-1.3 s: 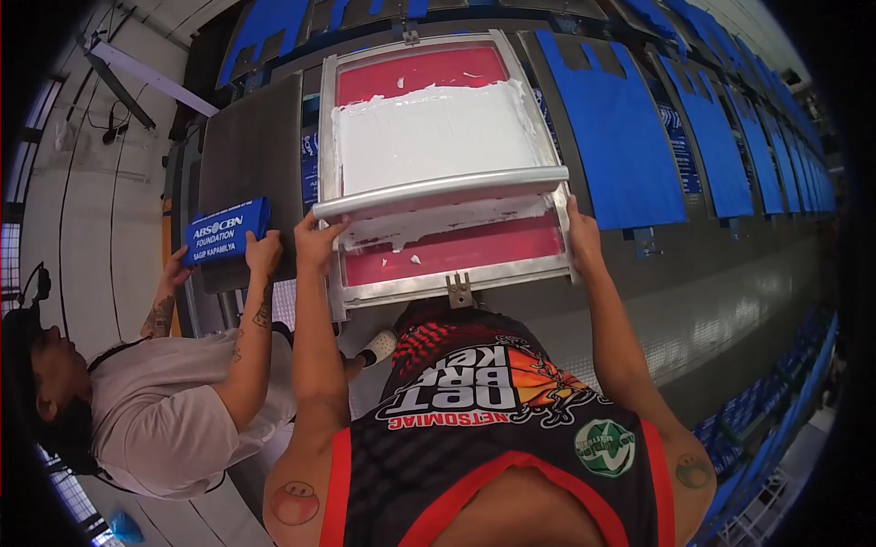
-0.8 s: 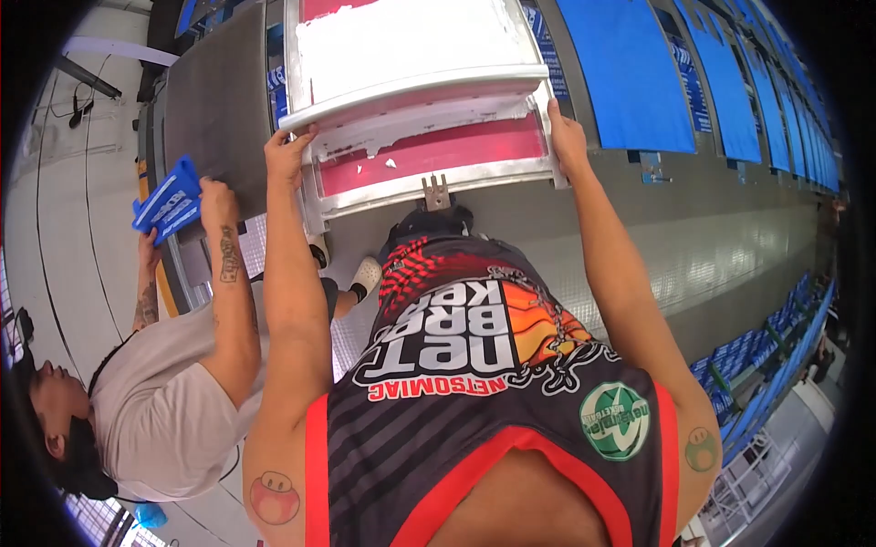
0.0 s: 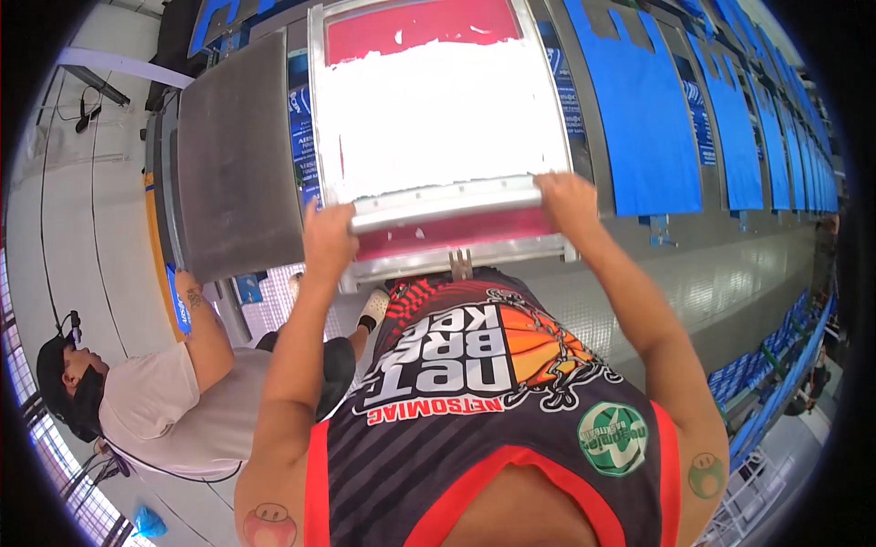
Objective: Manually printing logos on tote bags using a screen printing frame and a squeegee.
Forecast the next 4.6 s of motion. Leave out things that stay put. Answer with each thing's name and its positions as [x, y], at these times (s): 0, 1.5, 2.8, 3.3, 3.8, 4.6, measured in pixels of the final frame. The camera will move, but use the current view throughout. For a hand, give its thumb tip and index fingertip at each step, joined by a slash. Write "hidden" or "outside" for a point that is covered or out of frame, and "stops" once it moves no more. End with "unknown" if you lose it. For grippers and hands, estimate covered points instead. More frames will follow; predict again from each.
aluminium screen printing frame with red mesh: [438, 120] [438, 120] [445, 122] [448, 109] [538, 106] [632, 114]
long metal-handled squeegee: [446, 204] [432, 54] [442, 127] [453, 182] [526, 170] [638, 151]
left hand: [344, 227]/[353, 210] [343, 82]/[338, 63] [414, 132]/[425, 115] [344, 214]/[324, 185] [414, 185]/[397, 160] [585, 160]/[569, 146]
right hand: [549, 185]/[545, 188] [522, 64]/[524, 43] [462, 274]/[462, 277] [587, 190]/[599, 195] [656, 197]/[633, 206] [703, 169]/[689, 177]

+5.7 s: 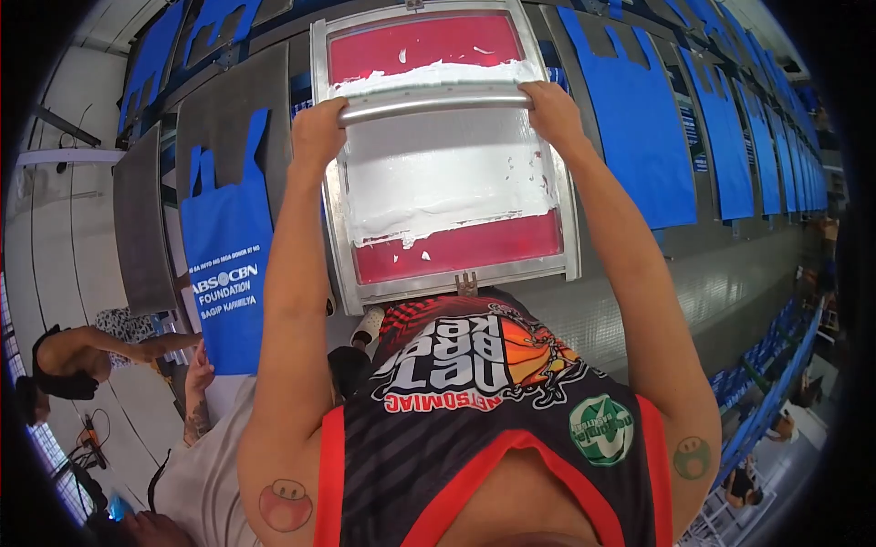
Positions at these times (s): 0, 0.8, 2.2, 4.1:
long metal-handled squeegee: [434, 103] [434, 134] [433, 83] [435, 199]
left hand: [340, 119]/[345, 102] [341, 154]/[345, 145] [425, 89]/[423, 69] [335, 237]/[316, 206]
right hand: [530, 108]/[523, 94] [524, 121]/[525, 116] [513, 106]/[525, 88] [584, 204]/[572, 217]

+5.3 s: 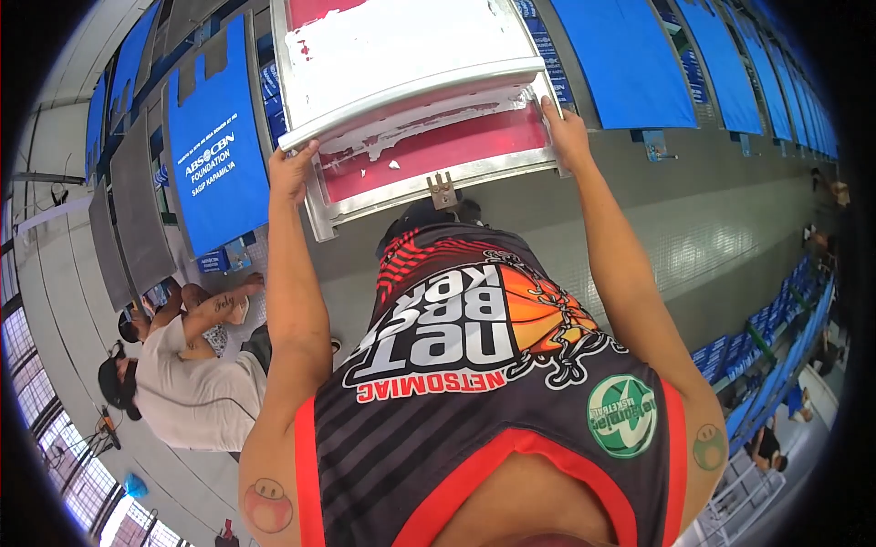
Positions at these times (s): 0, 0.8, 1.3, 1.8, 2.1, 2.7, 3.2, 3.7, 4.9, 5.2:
long metal-handled squeegee: [411, 100] [419, 115] [402, 38] [428, 159] [393, 32] [413, 48] outside outside [426, 123] [418, 107]
left hand: [317, 143]/[305, 133] [312, 158]/[298, 130] [317, 72]/[325, 55] [327, 190]/[335, 178] [309, 64]/[309, 59] [318, 90]/[320, 85] [312, 35]/[309, 22] outside [405, 127]/[409, 115] [369, 130]/[365, 103]
right hand: [544, 100]/[547, 116] [549, 101]/[567, 100] [489, 26]/[484, 16] [532, 132]/[520, 126] [494, 25]/[490, 16] [513, 48]/[518, 34] outside [437, 205]/[440, 223] [443, 206]/[442, 211] [442, 204]/[442, 208]

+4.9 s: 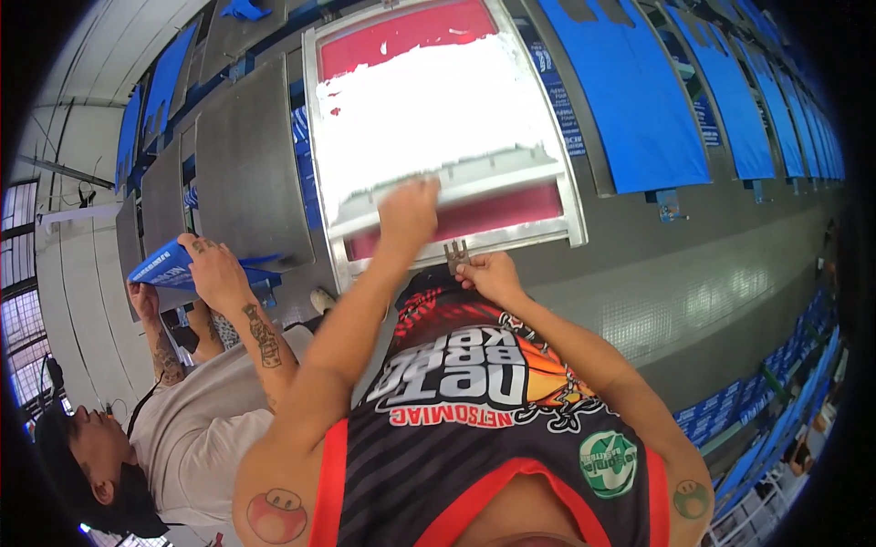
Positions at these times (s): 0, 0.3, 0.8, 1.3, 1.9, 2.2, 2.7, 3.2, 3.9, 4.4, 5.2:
aluminium screen printing frame with red mesh: [431, 116] [428, 121] [428, 122] [455, 108] [449, 115] [419, 122] [431, 136] [443, 125] stops
long metal-handled squeegee: [445, 194] [437, 180] [440, 183] [456, 162] [459, 162] [452, 171] [446, 175] [460, 182] [429, 88] [451, 128] [428, 152]
left hand: [426, 198]/[430, 186] [393, 201]/[389, 176] [345, 224]/[329, 197] [342, 198]/[327, 175] [389, 199]/[369, 190] [394, 207]/[376, 196] [387, 213]/[368, 201] [379, 219]/[361, 210] [329, 117]/[339, 102] [375, 168]/[376, 164] [299, 203]/[313, 174]
right hand: [461, 269]/[460, 273] [460, 268]/[460, 271] [572, 167]/[564, 187] [611, 183]/[598, 202] [626, 156]/[617, 171] [576, 249]/[576, 250] [508, 273]/[513, 279] [496, 279]/[496, 281] [549, 91]/[537, 79] [563, 103]/[549, 81] [583, 125]/[559, 98]

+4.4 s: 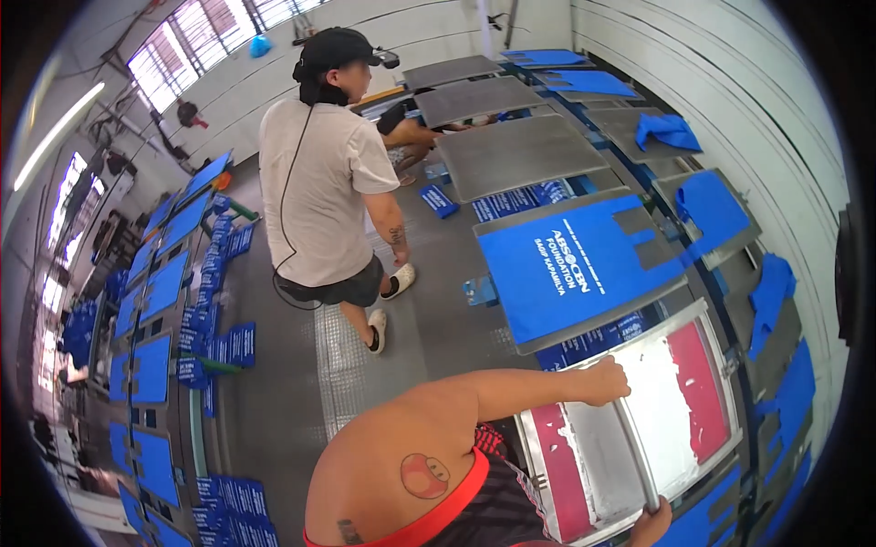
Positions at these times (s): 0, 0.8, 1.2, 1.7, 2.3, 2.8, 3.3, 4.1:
long metal-handled squeegee: [634, 444] [630, 455] [592, 462] [665, 424] [632, 444] [683, 414] [699, 393] [690, 405]
left hand: [607, 393]/[609, 394] [602, 372]/[621, 380] [570, 391]/[585, 395] [645, 362]/[650, 359] [612, 370]/[620, 370] [661, 355]/[674, 345] [700, 395]/[713, 386] [679, 397]/[691, 392]
right hand: [649, 509]/[664, 497] [640, 530]/[656, 514] [605, 527]/[614, 515] [670, 489]/[674, 484] [639, 511]/[650, 502] [684, 477]/[698, 468] [523, 497]/[508, 505] [519, 483]/[513, 480]

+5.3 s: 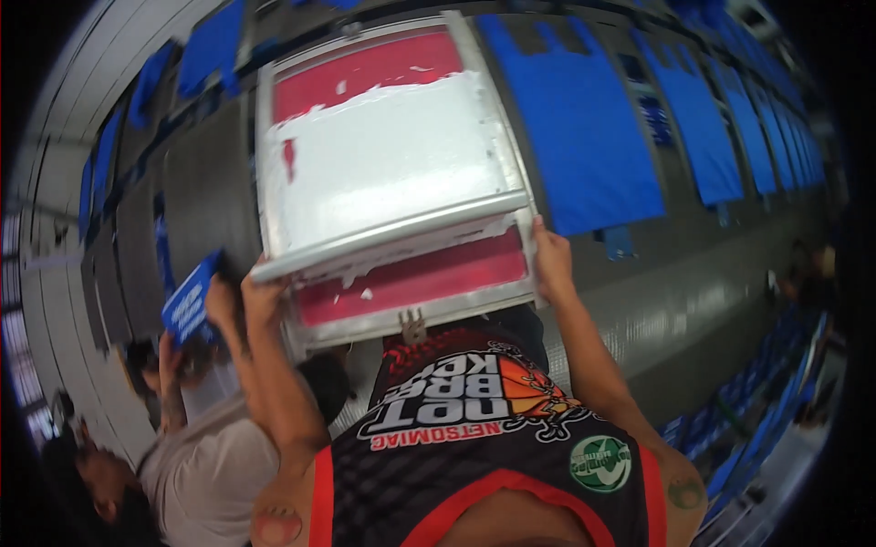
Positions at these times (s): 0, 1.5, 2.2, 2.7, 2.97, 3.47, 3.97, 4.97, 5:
aluminium screen printing frame with red mesh: [390, 171] [411, 155] [401, 143] [401, 143] [401, 143] [401, 143] [401, 143] [421, 147] [421, 147]
long metal-handled squeegee: [391, 238] [434, 185] [422, 201] [419, 161] [431, 233] [421, 138] [418, 112] [340, 67] [339, 65]
left hand: [293, 274]/[279, 249] [342, 220]/[328, 204] [326, 235]/[333, 212] [319, 194]/[331, 175] [325, 267]/[336, 254] [325, 180]/[327, 168] [320, 160]/[323, 141] [391, 49]/[385, 26] [390, 42]/[383, 19]
right hand: [540, 218]/[531, 234] [463, 295]/[465, 302] [537, 173]/[522, 155] [526, 148]/[511, 133] [551, 207]/[540, 199] [542, 137]/[536, 120] [535, 112]/[525, 99] [462, 312]/[470, 324] [453, 318]/[452, 331]

